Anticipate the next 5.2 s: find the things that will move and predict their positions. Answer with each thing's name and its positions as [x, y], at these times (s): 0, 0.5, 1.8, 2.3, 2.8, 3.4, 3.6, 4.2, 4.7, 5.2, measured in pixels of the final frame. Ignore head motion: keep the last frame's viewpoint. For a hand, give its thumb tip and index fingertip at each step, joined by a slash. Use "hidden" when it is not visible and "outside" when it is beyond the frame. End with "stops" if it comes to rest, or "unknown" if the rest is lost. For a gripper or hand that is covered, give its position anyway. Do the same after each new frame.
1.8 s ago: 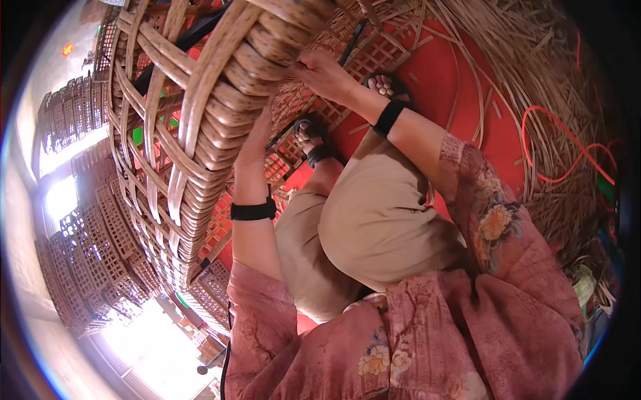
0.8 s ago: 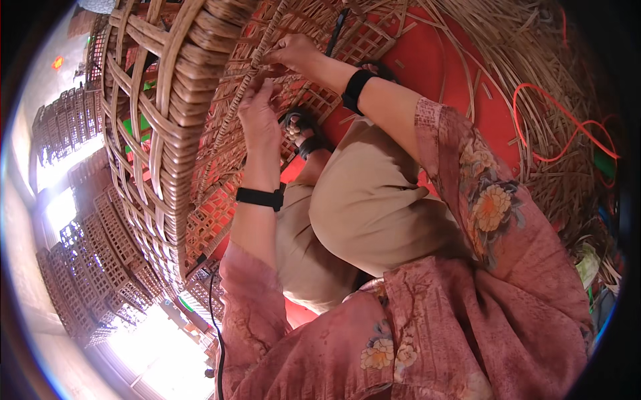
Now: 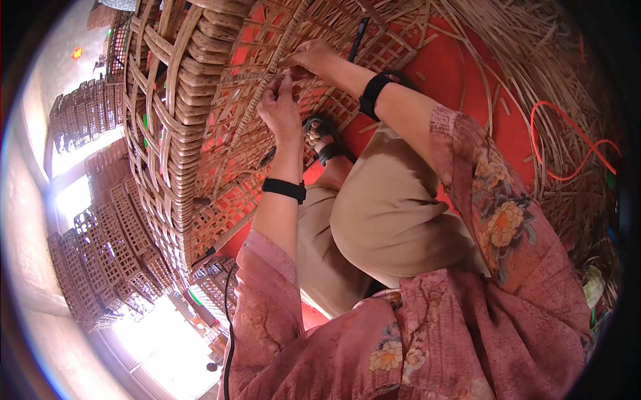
long thin rattan weaving strip: [287, 70] [298, 92] [285, 100] [284, 103] [290, 104] [307, 76] [296, 86] [277, 79] [286, 80] [298, 84]
left hand: [286, 78]/[287, 82] [290, 91]/[294, 92] [260, 80]/[257, 85] [257, 80]/[255, 88] [260, 83]/[255, 85] [265, 80]/[265, 73] [266, 81]/[263, 72] [267, 83]/[267, 74] [272, 91]/[270, 82] [276, 92]/[274, 82]
right hand: [280, 65]/[290, 64] [306, 89]/[307, 96] [291, 111]/[295, 117] [293, 118]/[298, 124] [308, 123]/[312, 130] [321, 65]/[323, 58] [313, 91]/[300, 69] [289, 71]/[290, 68] [285, 68]/[295, 71] [282, 70]/[288, 69]

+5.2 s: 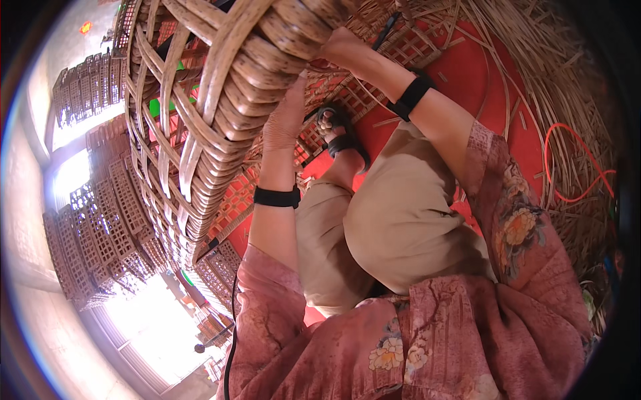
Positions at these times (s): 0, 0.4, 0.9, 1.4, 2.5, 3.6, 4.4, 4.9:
long thin rattan weaving strip: [320, 69] [363, 80] [374, 66] [315, 71] [426, 94] hidden [336, 94] [462, 67]
left hand: [297, 76]/[295, 64] [303, 64]/[293, 65] [299, 64]/[291, 67] [293, 76]/[287, 67] [314, 62]/[296, 65] [324, 59]/[309, 73] [314, 70]/[306, 56] [313, 75]/[301, 64]
right hand: [305, 52]/[310, 52] [306, 54]/[315, 53] [310, 97]/[303, 85] [323, 75]/[324, 87] [439, 27]/[445, 1] [320, 81]/[320, 73] [343, 84]/[352, 81] [568, 90]/[575, 79]

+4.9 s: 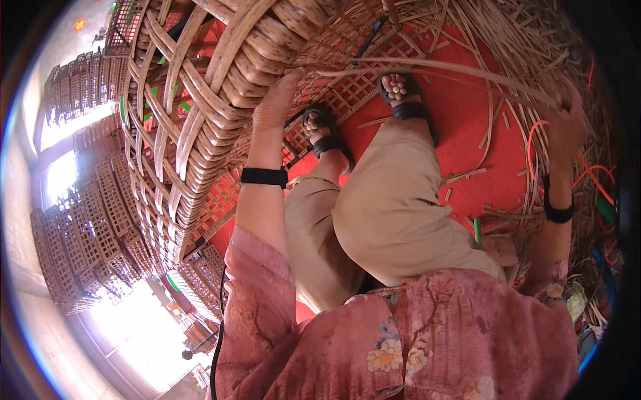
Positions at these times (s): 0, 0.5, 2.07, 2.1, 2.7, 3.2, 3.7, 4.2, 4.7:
long thin rattan weaving strip: [446, 67] [489, 184] [310, 63] [318, 62] [379, 63] [400, 35] [424, 47] [435, 30] [441, 34]
left hand: [301, 75]/[289, 65] [304, 64]/[289, 64] [316, 64]/[311, 60] [319, 64]/[314, 61] [321, 69]/[312, 61] [308, 60]/[301, 63] [309, 62]/[296, 63] [312, 62]/[299, 66] [300, 96]/[291, 101]
right hand: [550, 87]/[558, 77] [521, 142]/[535, 131] [323, 70]/[326, 64] [328, 69]/[331, 62] [408, 4]/outside [479, 21]/[483, 4] [450, 52]/[451, 26] [316, 82]/[307, 65] [305, 84]/[310, 74]

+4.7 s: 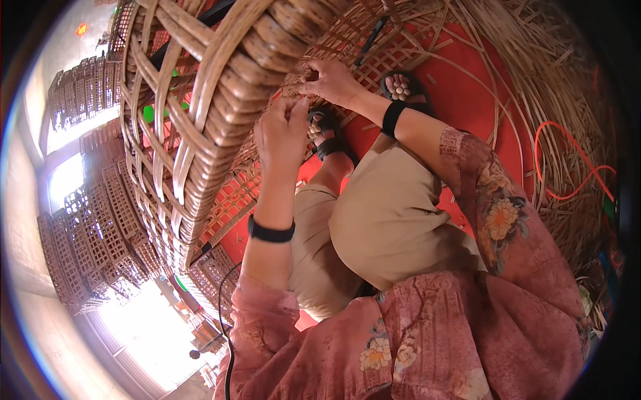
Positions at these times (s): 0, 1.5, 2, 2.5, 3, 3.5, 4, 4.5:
long thin rattan weaving strip: [441, 32] [348, 64] [440, 63] [430, 25] [430, 22] [433, 25] stops
left hand: [298, 101]/[289, 107] [312, 67]/[307, 69] [318, 66]/[311, 69] [308, 65]/[305, 69] [311, 65]/[309, 65] [302, 63]/[305, 65] [306, 64]/[307, 62] [308, 65]/[308, 61]
right hand: [304, 88]/[309, 77] [386, 22]/[388, 15] [503, 27]/[504, 33] [468, 45]/[463, 45] [327, 67]/[322, 63] [319, 53]/[320, 55] stops

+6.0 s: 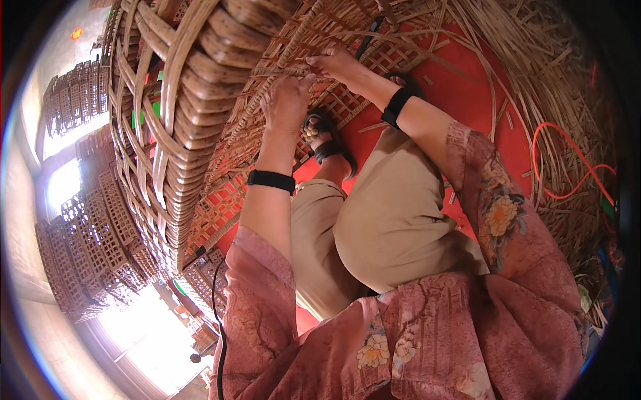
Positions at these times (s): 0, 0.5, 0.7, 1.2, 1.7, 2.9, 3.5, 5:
long thin rattan weaving strip: [416, 45] [423, 29] [419, 32] [366, 55] [429, 73] [441, 73] [408, 69] [410, 59]
left hand: [314, 77]/[296, 91] [314, 74]/[310, 82] [313, 77]/[315, 88] [325, 72]/[321, 67] [320, 69]/[319, 69] [317, 81]/[309, 80] [312, 72]/[309, 79] [312, 72]/[313, 73]
right hand: [307, 60]/[303, 63] [316, 99]/[319, 95] [315, 95]/[324, 99] [397, 43]/[398, 39] [513, 61]/[517, 58] [317, 89]/[313, 77] [333, 82]/[333, 82] [321, 87]/[312, 72]

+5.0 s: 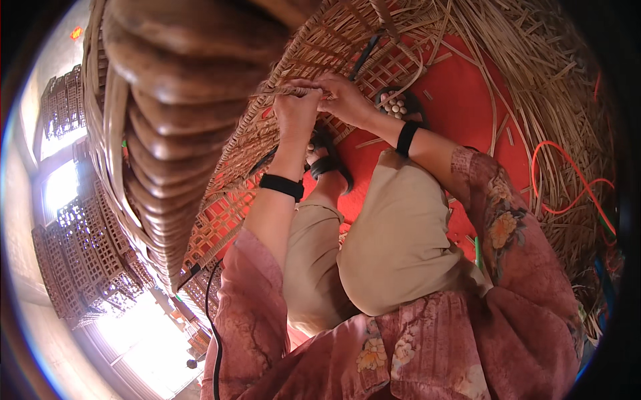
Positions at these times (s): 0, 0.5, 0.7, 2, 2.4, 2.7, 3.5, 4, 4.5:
long thin rattan weaving strip: [413, 76] [407, 77] [403, 79] [411, 147] [421, 137] [436, 129] [331, 100] [329, 96] [326, 95]
left hand: [311, 88]/[312, 89] [316, 93]/[306, 91] [311, 92]/[306, 94] [315, 92]/[304, 90] [324, 86]/[313, 93] [320, 87]/[310, 106] [319, 88]/[318, 97] [315, 93]/[314, 92] [319, 85]/[320, 85]
right hand: [320, 103]/[311, 87] [325, 103]/[326, 96] [320, 113]/[323, 105] [477, 208]/[477, 207] [504, 180]/[499, 195] [552, 202]/[540, 219] [334, 109]/[330, 90] [331, 97]/[331, 96] [333, 96]/[332, 95]

